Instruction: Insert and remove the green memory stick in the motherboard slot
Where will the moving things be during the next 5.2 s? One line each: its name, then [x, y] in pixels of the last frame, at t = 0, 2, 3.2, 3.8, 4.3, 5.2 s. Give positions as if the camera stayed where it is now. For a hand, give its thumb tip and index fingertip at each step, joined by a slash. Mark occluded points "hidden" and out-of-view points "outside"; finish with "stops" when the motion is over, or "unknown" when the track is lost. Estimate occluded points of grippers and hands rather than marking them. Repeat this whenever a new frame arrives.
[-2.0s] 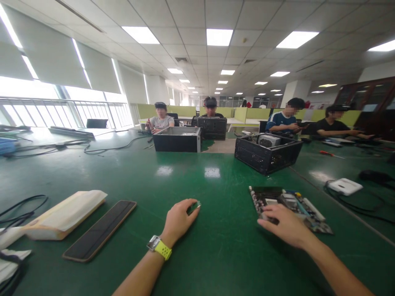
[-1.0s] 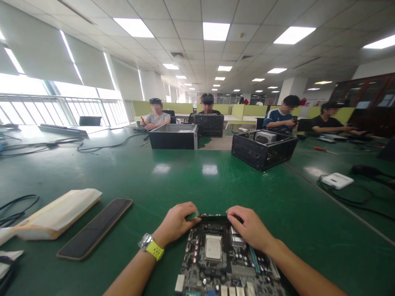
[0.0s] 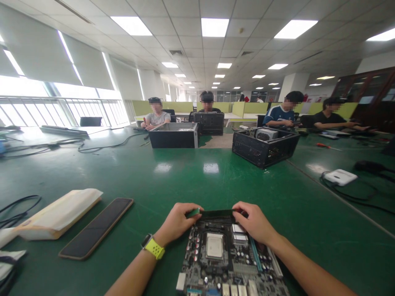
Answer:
black motherboard: [228, 257] [236, 246] [301, 188] [301, 190] [288, 202] [244, 233]
long green memory stick: [217, 214] [280, 173] stops
short green module with white label: [196, 212] hidden [181, 198] [187, 195] [189, 190] [212, 212]
left hand: [200, 214]/[204, 214] [191, 200]/[190, 201] [186, 198]/[186, 196] [189, 202]/[187, 203] [189, 200]/[189, 202] [209, 218]/[209, 205]
right hand: [236, 213]/[233, 216] [189, 281]/[196, 268] [278, 193]/[280, 191] [277, 193]/[279, 192] [254, 205]/[260, 213] [245, 202]/[239, 201]

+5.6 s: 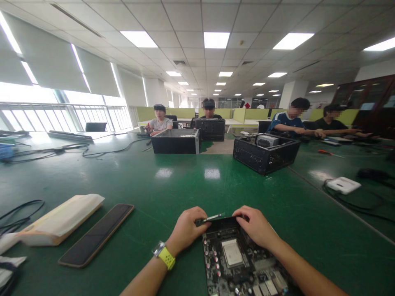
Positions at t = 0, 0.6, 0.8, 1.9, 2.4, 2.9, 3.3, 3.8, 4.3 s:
short green module with white label: [212, 218] [210, 218] [210, 219] [212, 220] [213, 224] stops

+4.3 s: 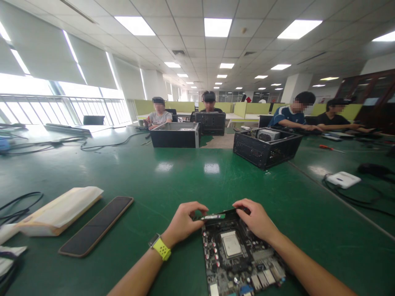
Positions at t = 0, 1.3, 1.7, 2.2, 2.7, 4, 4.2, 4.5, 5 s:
black motherboard: [242, 249] [281, 190] [288, 185] [242, 244] stops
long green memory stick: [222, 214] [264, 174] [264, 174] [264, 174] [221, 210] stops
short green module with white label: [212, 217] [197, 201] [200, 199] [208, 207] stops
left hand: [205, 220]/[209, 214] [198, 204]/[197, 208] [202, 205]/[195, 211] [211, 218]/[209, 200] [207, 213]/[212, 213] stops
right hand: [239, 210]/[233, 208] [257, 194]/[260, 198] [269, 193]/[272, 195] [231, 214]/[228, 218] [238, 208]/[236, 208] [241, 209]/[236, 210] [243, 209]/[237, 209] stops

